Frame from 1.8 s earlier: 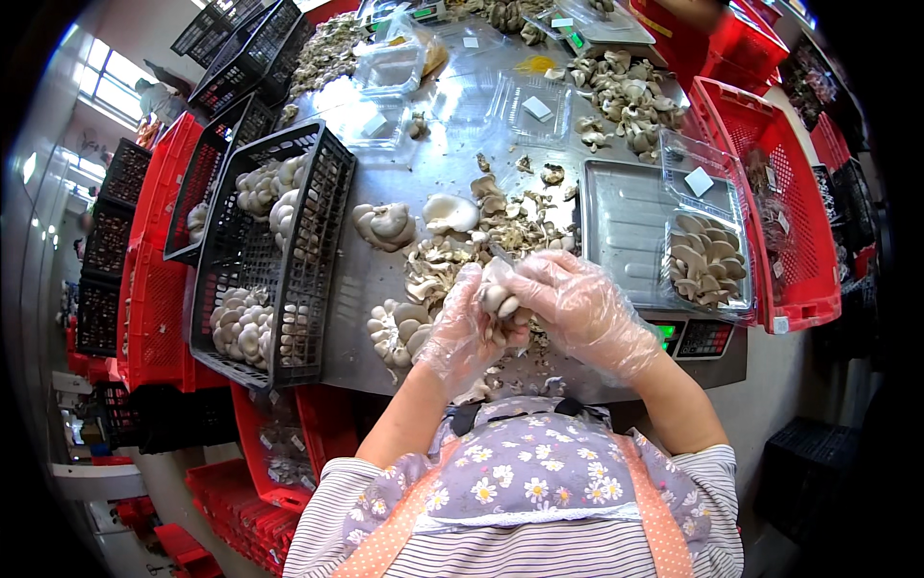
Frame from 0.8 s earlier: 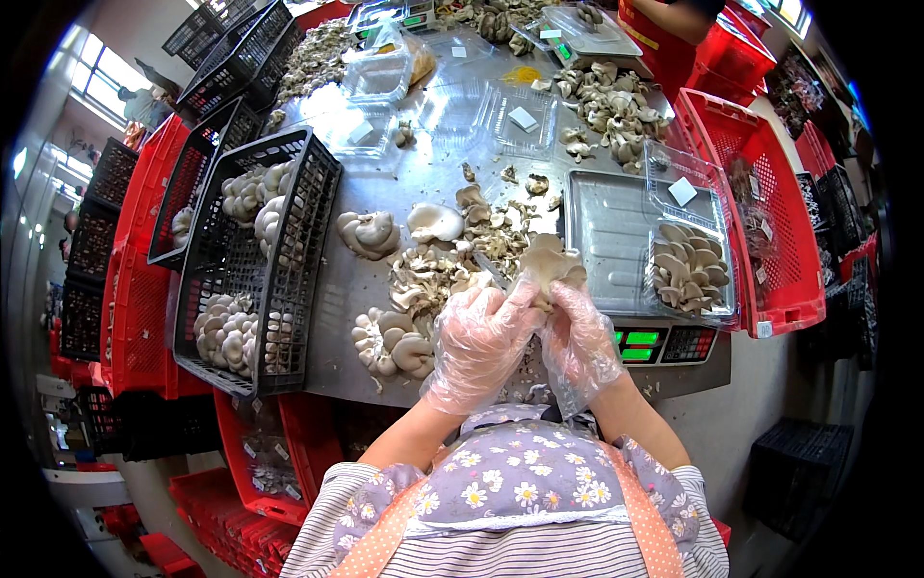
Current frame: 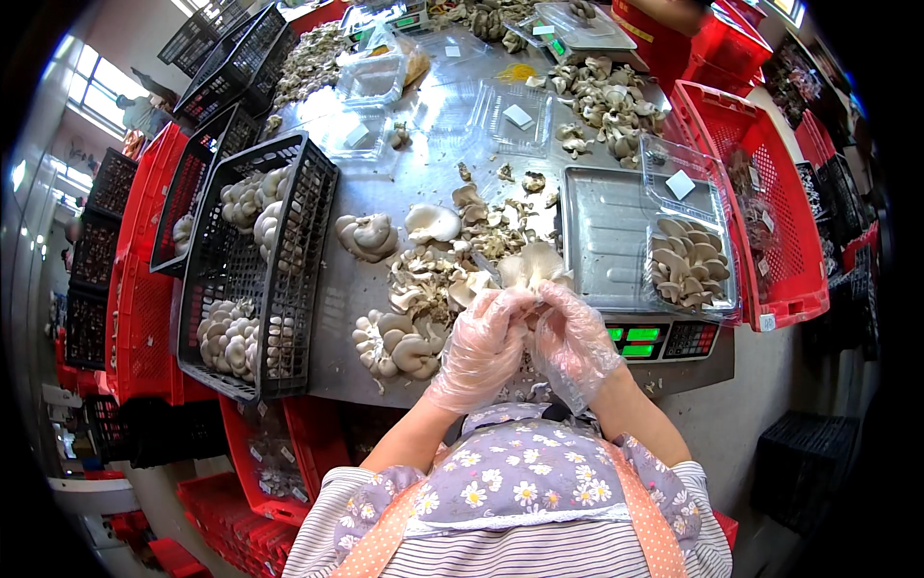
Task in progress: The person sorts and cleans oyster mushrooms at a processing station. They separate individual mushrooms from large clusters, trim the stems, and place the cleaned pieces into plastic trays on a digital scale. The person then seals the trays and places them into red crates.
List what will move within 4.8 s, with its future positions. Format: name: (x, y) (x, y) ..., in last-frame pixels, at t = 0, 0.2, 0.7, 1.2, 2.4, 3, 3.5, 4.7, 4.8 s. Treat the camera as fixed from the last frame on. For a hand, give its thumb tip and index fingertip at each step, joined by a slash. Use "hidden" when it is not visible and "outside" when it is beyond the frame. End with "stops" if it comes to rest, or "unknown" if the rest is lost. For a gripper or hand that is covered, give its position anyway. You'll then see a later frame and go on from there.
fan-shaped oyster mushroom piece: (534, 270) (543, 269) (539, 267) (574, 305) (648, 318) (646, 301) (758, 306) (736, 265) (736, 267)
filled clear clamshell tray: (686, 241) (686, 241) (686, 241) (686, 241) (686, 241) (686, 241) (686, 241) (691, 260) (693, 261)
left hand: (517, 323)/(530, 305) (495, 334)/(516, 308) (517, 309)/(514, 288) (522, 340)/(542, 320) (518, 304)/(520, 270) (617, 338)/(626, 330) (596, 300)/(586, 271) (695, 311)/(698, 261) (695, 311)/(699, 261)
right hand: (545, 285)/(532, 273) (551, 278)/(533, 270) (536, 297)/(544, 261) (561, 318)/(576, 268) (646, 326)/(659, 283) (637, 314)/(645, 285) (746, 321)/(769, 282) (723, 279)/(744, 243) (724, 281)/(745, 246)

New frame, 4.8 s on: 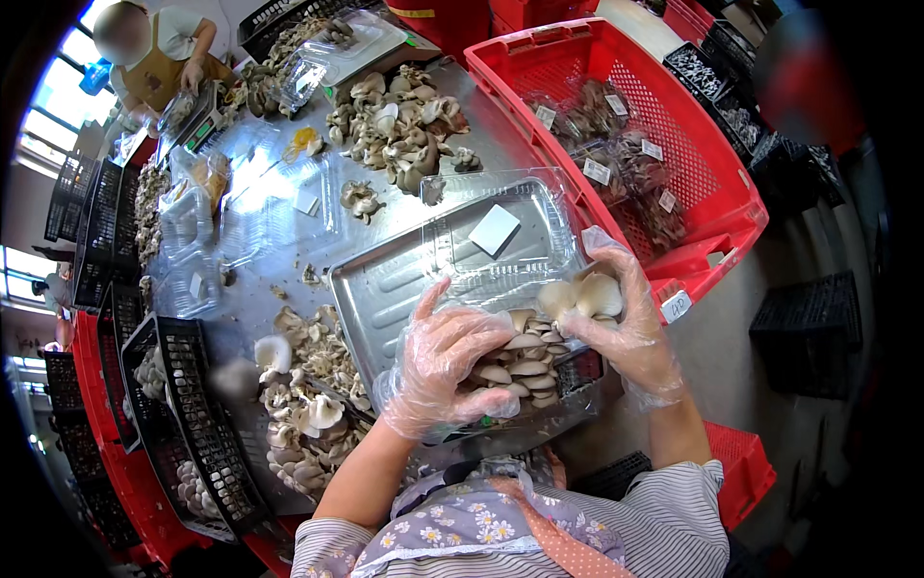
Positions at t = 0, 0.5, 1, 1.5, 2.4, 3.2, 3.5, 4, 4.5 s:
fan-shaped oyster mushroom piece: (580, 299) (605, 337) (607, 331) (594, 317) (524, 338) (506, 346) (498, 349) stops
filled clear clamshell tray: (505, 325) (501, 320) (501, 317) (494, 313) (483, 336) (480, 327) (471, 360) stops
left hand: (520, 395)/(508, 330) (552, 390)/(532, 318) (565, 399)/(535, 344) (566, 392)/(531, 339) (517, 462)/(515, 414) (505, 446)/(510, 386) (376, 358)/(364, 318) (369, 499)/(355, 489) (376, 488)/(348, 487)
right hand: (568, 323)/(594, 254) (593, 352)/(631, 306) (587, 347)/(632, 304) (571, 340)/(620, 285) (534, 365)/(547, 308) (516, 375)/(496, 320) (528, 344)/(532, 273) (617, 369)/(606, 366) (500, 445)/(499, 440)

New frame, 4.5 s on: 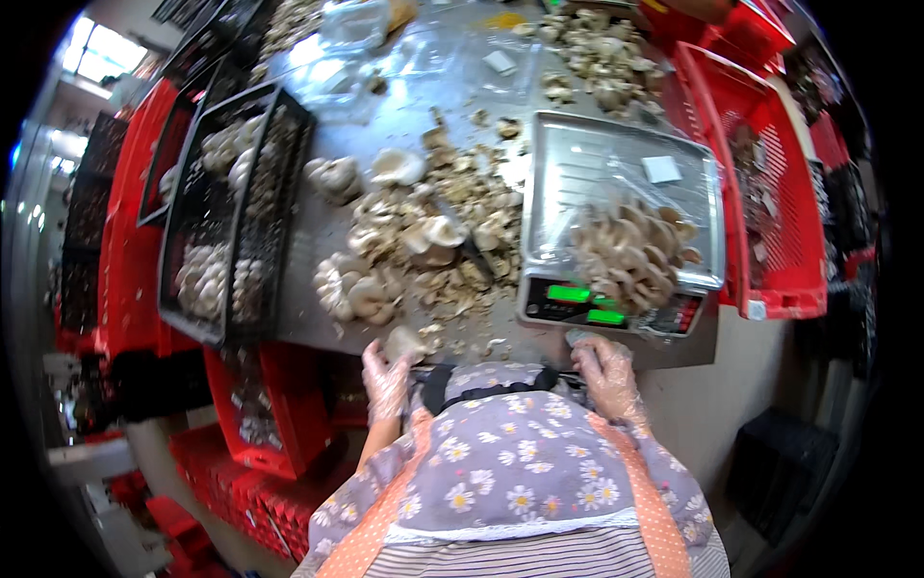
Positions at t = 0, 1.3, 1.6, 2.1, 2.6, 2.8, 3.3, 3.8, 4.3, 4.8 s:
filled clear clamshell tray: (638, 243) (646, 240) (640, 238) (640, 238) (632, 225) (639, 225) (639, 226) (648, 247) (631, 256) (638, 222)
left hand: (409, 355)/(375, 343) (533, 321)/(540, 299) (502, 299)/(504, 276) (469, 262)/(470, 246) (551, 250)/(546, 232) (551, 237)/(545, 221) (580, 91)/(611, 134) (558, 253)/(563, 209) (551, 276)/(537, 238) (579, 264)/(566, 232)
right hand: (582, 353)/(580, 349) (670, 323)/(686, 281) (676, 324)/(712, 276) (679, 342)/(690, 335) (674, 290)/(679, 286) (687, 281)/(693, 272) (674, 280)/(685, 269) (712, 315)/(701, 285) (676, 320)/(669, 320) (690, 276)/(688, 279)

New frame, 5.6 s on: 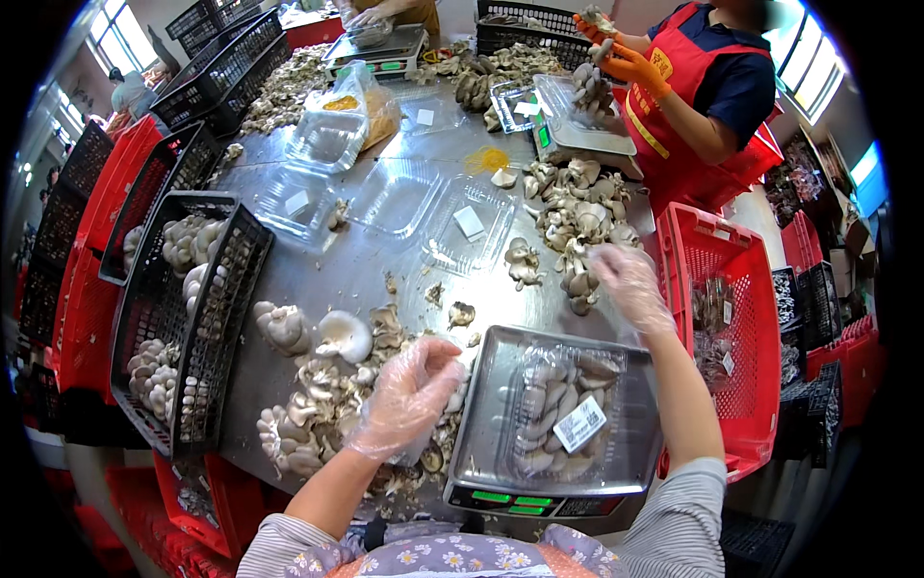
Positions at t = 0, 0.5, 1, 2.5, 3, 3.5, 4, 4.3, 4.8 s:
filled clear clamshell tray: (566, 415) (566, 415) (566, 415) (566, 415) (558, 416) (726, 387) (672, 418) (679, 411) hidden
yellow rubber band: hidden hidden hidden (567, 371) (569, 441) hidden hidden hidden hidden
left hand: (460, 375)/(459, 360) (493, 417)/(495, 404) (492, 429)/(493, 416) (516, 361)/(491, 346) (524, 461)/(503, 380) (613, 450)/(632, 400) (547, 411)/(551, 394) (505, 405)/(508, 394) (440, 438)/(443, 422)
right hand: (590, 266)/(591, 261) (567, 260)/(567, 260) (556, 243)/(561, 247) (614, 376)/(615, 389) (573, 461)/(593, 404) (744, 413)/(733, 389) (656, 422)/(652, 423) (663, 420)/(664, 427) (602, 284)/(596, 281)

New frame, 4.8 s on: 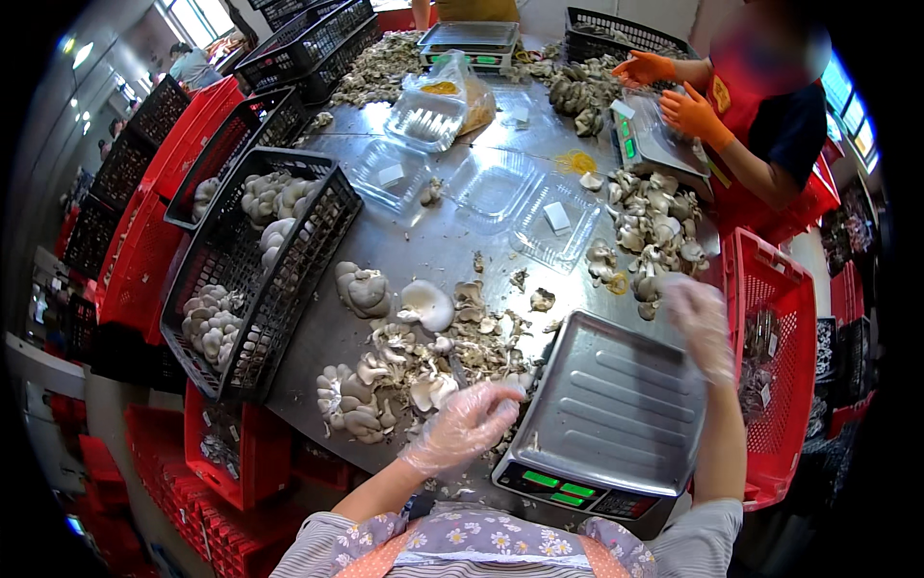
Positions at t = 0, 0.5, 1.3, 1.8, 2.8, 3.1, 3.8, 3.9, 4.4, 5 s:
clear labeled clamshell tray: (546, 217) (553, 211) (565, 223) (614, 216) (618, 413) stops
small oyster mushroom cluster: (432, 390) (432, 390) (432, 390) (432, 390) (432, 390) (444, 393) (474, 399) (462, 403) (316, 342) (309, 331)
left hand: (513, 412)/(517, 398) (421, 419)/(428, 405) (534, 242)/(536, 192) (494, 257)/(497, 241) (337, 399)/(339, 390) (348, 413)/(349, 403) (444, 411)/(456, 393) (433, 405)/(438, 383) (297, 336)/(306, 330) (321, 373)/(308, 357)
right hand: (679, 291)/(672, 288) (534, 240)/(541, 236) (560, 202)/(558, 203) (661, 252)/(658, 241) (458, 427)/(472, 373) (431, 405)/(438, 350) (487, 391)/(500, 353) (474, 395)/(488, 357) (365, 377)/(380, 358) (374, 429)/(387, 386)

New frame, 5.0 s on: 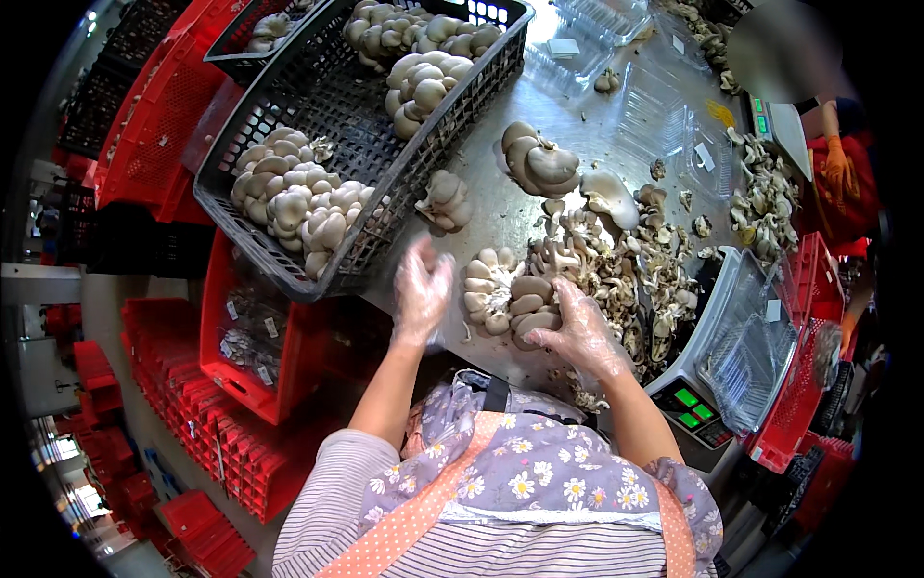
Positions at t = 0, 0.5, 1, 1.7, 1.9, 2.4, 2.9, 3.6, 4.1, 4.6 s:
pale small-capped mushroom cluster: (489, 286) (501, 292) (509, 292) (538, 310) (571, 332) (717, 365) (759, 382) (747, 372) stops
gray large-capped mushroom cluster: (534, 311) (545, 314) (592, 305) (569, 317) (613, 329) (768, 390) (754, 370) (730, 358) (736, 351) (734, 349)
left hand: (450, 259)/(424, 238) (494, 287)/(481, 279) (494, 273)/(489, 262) (539, 309)/(533, 274) (549, 318)/(546, 277) (684, 321)/(693, 309) (754, 348)/(747, 337) (700, 364)/(701, 329) (709, 378)/(704, 328) (675, 348)/(669, 310)
right hand: (534, 336)/(549, 284) (560, 331)/(563, 281) (617, 330)/(603, 281) (582, 331)/(580, 285) (634, 351)/(618, 294) (783, 415)/(774, 349) (768, 384)/(766, 335) (744, 373)/(739, 323) (752, 355)/(756, 330) (759, 372)/(765, 353)

